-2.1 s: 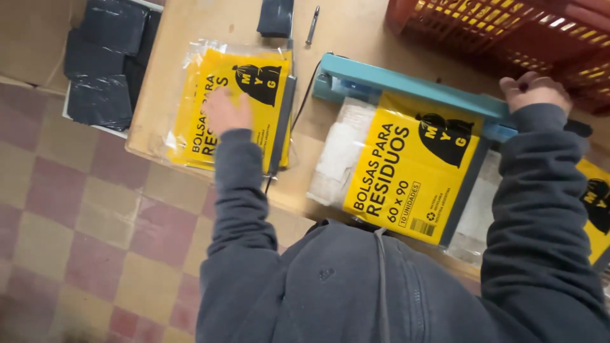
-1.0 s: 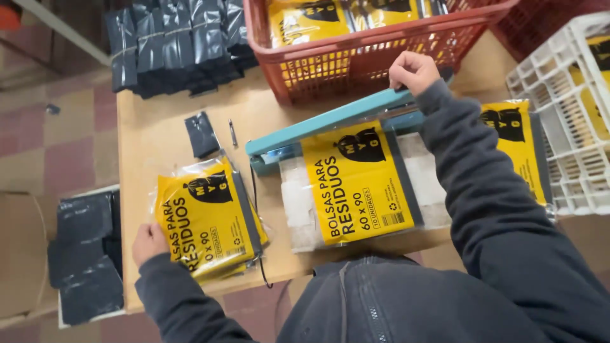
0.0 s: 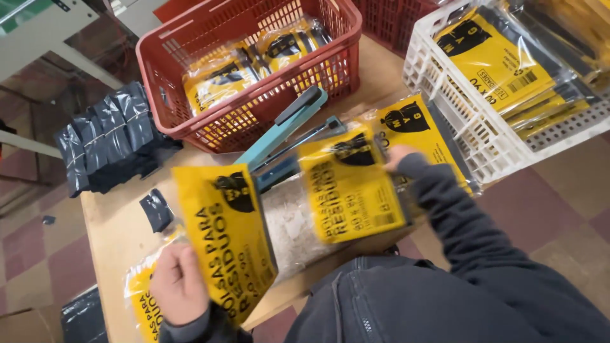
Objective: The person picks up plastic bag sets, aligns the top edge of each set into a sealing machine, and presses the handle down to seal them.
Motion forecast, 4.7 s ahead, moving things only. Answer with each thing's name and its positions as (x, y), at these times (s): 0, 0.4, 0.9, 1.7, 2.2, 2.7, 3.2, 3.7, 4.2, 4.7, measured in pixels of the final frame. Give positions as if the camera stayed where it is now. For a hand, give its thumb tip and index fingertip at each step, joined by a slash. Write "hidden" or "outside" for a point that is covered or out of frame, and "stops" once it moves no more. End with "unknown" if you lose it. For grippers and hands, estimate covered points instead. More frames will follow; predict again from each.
teal heat sealer with hinged handle: (284, 138) (284, 138) (284, 138) (283, 156) (304, 168) (318, 166) (314, 168) (285, 141) stops
yellow pack of garbage bags: (353, 188) (431, 152) (431, 152) (431, 152) (431, 152) (431, 152) (431, 152) (431, 152) (431, 152) hidden
yellow pack of garbage bags: (227, 238) (295, 203) (326, 215) (320, 211) (320, 227) (323, 221) (323, 221) (323, 221) (319, 202) (428, 151)
yellow pack of garbage bags: (148, 295) (148, 295) (148, 295) (148, 295) (148, 295) (148, 295) (181, 292) (163, 299) (193, 255) (298, 192)
left hand: (184, 249)/(193, 255) (245, 226)/(254, 234) (271, 204)/(268, 211) (265, 199)/(269, 205) (270, 200)/(272, 209) (175, 301)/(165, 314) (166, 302)/(171, 306) (133, 308)/(140, 320) (139, 286)/(150, 293) (238, 239)/(246, 239)
right hand: (379, 169)/(390, 168) (346, 176)/(327, 165) (336, 149)/(341, 148) (289, 106)/(301, 105) (325, 122)/(337, 120) (339, 121)/(356, 120) (331, 121)/(344, 120) (307, 133)/(316, 131) (341, 182)/(352, 173) (370, 170)/(362, 144)

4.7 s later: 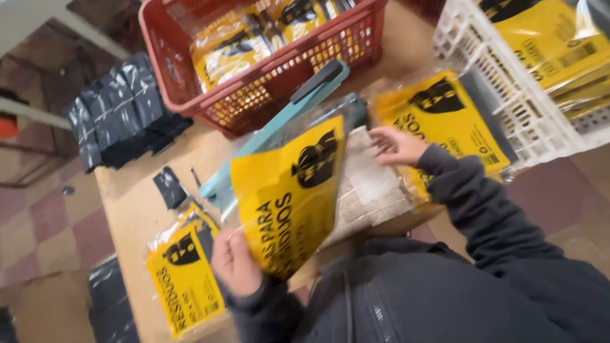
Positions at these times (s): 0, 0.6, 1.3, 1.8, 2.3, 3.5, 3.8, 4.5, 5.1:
teal heat sealer with hinged handle: (278, 129) (278, 129) (290, 141) (306, 159) (320, 157) (302, 127) stops
yellow pack of garbage bags: (289, 195) (331, 202) (328, 199) (331, 209) (331, 209) (331, 209) (327, 197) (379, 153) (459, 127)
yellow pack of garbage bags: (188, 278) (188, 278) (188, 278) (188, 278) (188, 278) (196, 270) (175, 269) (249, 233) (337, 197)
left hand: (236, 234)/(244, 233) (271, 187)/(270, 191) (272, 180)/(276, 187) (270, 187)/(274, 197) (178, 283)/(177, 293) (169, 276)/(176, 281) (146, 274)/(143, 274) (180, 268)/(186, 269) (276, 211)/(277, 216)
right hand: (376, 162)/(369, 133) (346, 135)/(350, 137) (300, 99)/(316, 96) (340, 119)/(349, 116) (350, 116)/(363, 113) (346, 146)/(353, 145) (349, 187)/(374, 178) (402, 141)/(416, 132) (340, 162)/(347, 155)

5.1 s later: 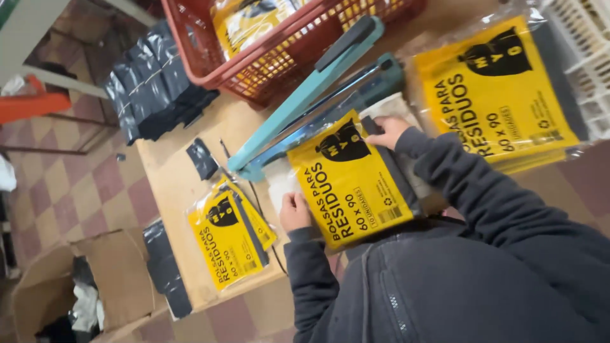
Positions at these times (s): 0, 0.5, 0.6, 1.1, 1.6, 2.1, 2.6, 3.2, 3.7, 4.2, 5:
teal heat sealer with hinged handle: (307, 100) (307, 100) (307, 100) (328, 104) (346, 119) (359, 128) (340, 115) (321, 93) stops
yellow pack of garbage bags: (353, 181) (350, 175) (349, 176) (343, 175) (332, 185) (332, 185) (332, 185) (351, 169) (364, 155) (509, 95) (509, 95)
yellow pack of garbage bags: (227, 238) (227, 238) (227, 238) (227, 238) (227, 238) (227, 238) (235, 233) (206, 252) (221, 233) (363, 143) (366, 165)
left hand: (297, 193)/(299, 197) (290, 161)/(289, 163) (292, 160)/(291, 163) (291, 160)/(294, 165) (291, 166)/(295, 170) (223, 243)/(219, 250) (225, 240)/(223, 244) (174, 250)/(180, 262) (168, 259)/(183, 261) (283, 196)/(295, 210) (307, 157)/(307, 160)
right hand: (363, 141)/(371, 132) (371, 103)/(377, 106) (372, 103)/(380, 104) (316, 70)/(329, 64) (352, 95)/(373, 82) (378, 101)/(399, 92) (349, 82)/(368, 73) (363, 129)/(382, 116) (386, 135)/(403, 122) (411, 139)/(393, 116) (376, 99)/(385, 100)

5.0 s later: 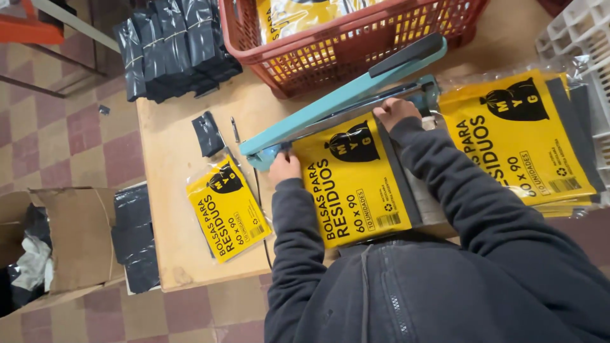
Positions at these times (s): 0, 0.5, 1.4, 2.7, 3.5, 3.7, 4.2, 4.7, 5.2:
teal heat sealer with hinged handle: (343, 98) (343, 98) (349, 132) (333, 128) stops
yellow pack of garbage bags: (355, 179) (353, 182) (358, 193) (358, 193) (454, 168) (494, 155) (481, 187) stops
yellow pack of garbage bags: (227, 210) (227, 210) (233, 209) (205, 215) (210, 275) (234, 268) (338, 194) (352, 205) (349, 199)
left hand: (291, 154)/(289, 157) (291, 146)/(292, 153) (233, 197)/(225, 202) (180, 215)/(174, 219) (212, 233)/(211, 237) (228, 230)/(227, 235) (290, 193)/(284, 192) (304, 169)/(301, 172) (302, 163)/(301, 169)
right hand: (372, 109)/(380, 112) (335, 97)/(348, 102) (375, 116)/(393, 103) (366, 132)/(367, 127) (488, 152)/(500, 145) (448, 138)/(457, 110) (374, 158)/(380, 149) (386, 129)/(391, 128) (398, 116)/(404, 116)

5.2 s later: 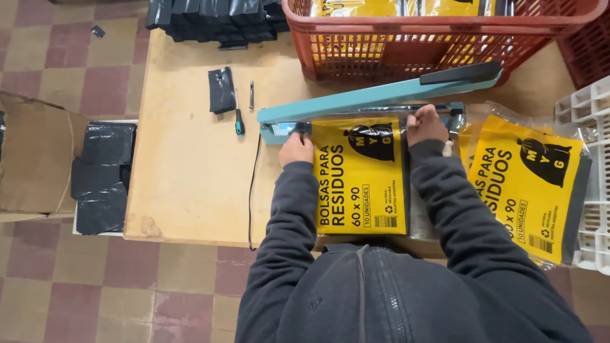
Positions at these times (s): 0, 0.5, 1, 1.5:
teal heat sealer with hinged handle: (376, 99) (371, 105) (356, 112) (356, 107)
left hand: (307, 135)/(304, 142) (306, 134)/(303, 140) (318, 135)/(311, 144) (336, 149)/(318, 155)
right hand: (413, 115)/(419, 116) (388, 75)/(403, 74) (381, 93)/(401, 97) (374, 97)/(398, 99)

